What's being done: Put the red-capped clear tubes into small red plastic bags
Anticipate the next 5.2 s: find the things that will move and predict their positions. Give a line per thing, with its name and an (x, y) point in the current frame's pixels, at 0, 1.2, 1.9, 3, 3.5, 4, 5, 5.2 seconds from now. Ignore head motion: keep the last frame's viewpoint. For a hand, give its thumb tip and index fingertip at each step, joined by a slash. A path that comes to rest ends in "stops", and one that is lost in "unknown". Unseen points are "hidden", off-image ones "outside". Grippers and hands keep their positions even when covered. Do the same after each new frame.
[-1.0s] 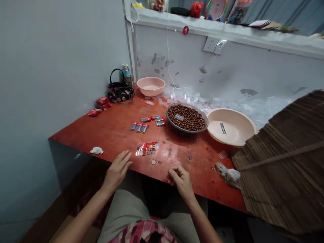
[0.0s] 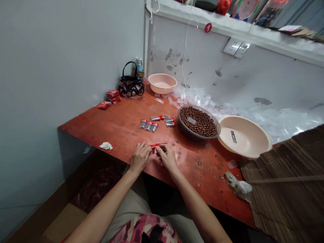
small red plastic bag: (153, 148) (147, 148) (141, 150) (178, 155) (183, 155) (184, 155) (187, 158) (184, 158)
red-capped clear tube: (154, 127) (154, 127) (154, 125) (183, 168) (185, 168) (187, 168) (189, 170) (187, 169)
left hand: (150, 151)/(153, 147) (148, 148)/(148, 151) (141, 149)/(141, 153) (178, 155)/(176, 154) (185, 161)/(183, 164) (185, 162)/(183, 165) (188, 166)/(186, 168) (185, 166)/(183, 165)

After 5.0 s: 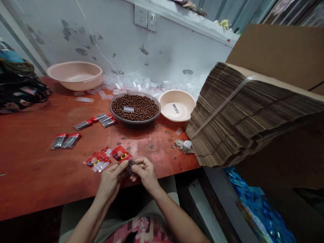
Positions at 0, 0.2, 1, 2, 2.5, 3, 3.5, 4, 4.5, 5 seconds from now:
small red plastic bag: (122, 156) (119, 158) (117, 163) outside hidden hidden hidden hidden hidden hidden
small red plastic bag: (94, 162) (94, 162) (94, 162) (94, 162) (94, 162) (95, 165) (80, 170) (69, 171) (87, 165) (98, 158)
red-capped clear tube: (131, 165) (128, 167) (117, 178) hidden hidden hidden hidden hidden hidden hidden
red-capped clear tube: (109, 122) (109, 122) (109, 122) (109, 122) (109, 122) (109, 122) (106, 123) (106, 136) (104, 172) (113, 168)
left hand: (126, 163)/(126, 166) (125, 165)/(125, 164) (122, 169)/(126, 173) (44, 237)/(50, 229) (93, 169)/(93, 162) (84, 175)/(83, 165) (71, 172)/(78, 175) (59, 173)/(62, 174) (75, 168)/(79, 167) (93, 165)/(98, 163)
right hand: (131, 167)/(132, 164) (129, 171)/(132, 167) (127, 173)/(129, 172) (106, 179)/(109, 179) (105, 174)/(107, 177) (95, 161)/(96, 154) (94, 123)/(105, 124) (95, 140)/(99, 139) (95, 178)/(96, 174) (104, 176)/(105, 168)

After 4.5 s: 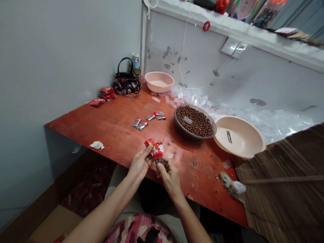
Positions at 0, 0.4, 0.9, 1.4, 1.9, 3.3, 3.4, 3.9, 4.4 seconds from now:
small red plastic bag: (153, 149) (161, 149) (163, 150) (163, 152) (163, 153) hidden hidden hidden hidden
small red plastic bag: (159, 148) (159, 148) (159, 148) (159, 148) (159, 148) (159, 148) (157, 151) (151, 151) hidden
red-capped clear tube: (159, 161) (166, 162) (169, 162) (165, 163) (165, 164) hidden hidden hidden hidden
left hand: (151, 148)/(152, 149) (163, 153)/(164, 153) (166, 157)/(167, 158) (168, 160)/(169, 163) (166, 160)/(166, 161) (154, 155)/(156, 151) (154, 156)/(157, 151) (152, 152)/(152, 158) unknown
right hand: (160, 164)/(160, 160) (165, 166)/(165, 160) (168, 164)/(167, 162) (168, 165)/(168, 162) (167, 167)/(167, 164) (165, 157)/(165, 156) (163, 155)/(164, 152) (157, 144)/(157, 143) (150, 111)/(154, 110)

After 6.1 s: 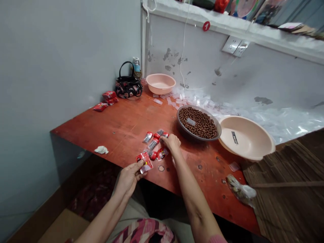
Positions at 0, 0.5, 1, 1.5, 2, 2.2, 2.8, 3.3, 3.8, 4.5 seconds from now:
small red plastic bag: (145, 162) (149, 160) (164, 159) (167, 158) (166, 158) (169, 167) (162, 158) (165, 157) (166, 159) (150, 171)
red-capped clear tube: (165, 136) (160, 170) (171, 172) (173, 171) (172, 171) (169, 179) (166, 173) (171, 173) (172, 175) hidden
left hand: (143, 162)/(144, 164) (147, 156)/(147, 156) (165, 160)/(165, 159) (171, 166)/(172, 173) (168, 165)/(168, 167) (172, 174)/(169, 175) (164, 164)/(166, 166) (168, 166)/(167, 167) (168, 167)/(172, 171) (153, 181)/(155, 182)
right hand: (161, 136)/(166, 138) (162, 176)/(163, 175) (169, 175)/(169, 174) (172, 173)/(172, 173) (169, 175)/(170, 172) (181, 165)/(180, 159) (171, 176)/(171, 169) (171, 177)/(171, 175) (172, 179)/(172, 179) (157, 185)/(162, 175)

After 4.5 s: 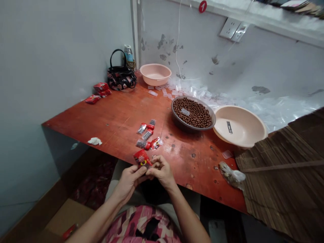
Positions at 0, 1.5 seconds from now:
left hand: (144, 168)/(147, 169) (146, 150)/(143, 143)
right hand: (148, 172)/(154, 163) (162, 163)/(162, 165)

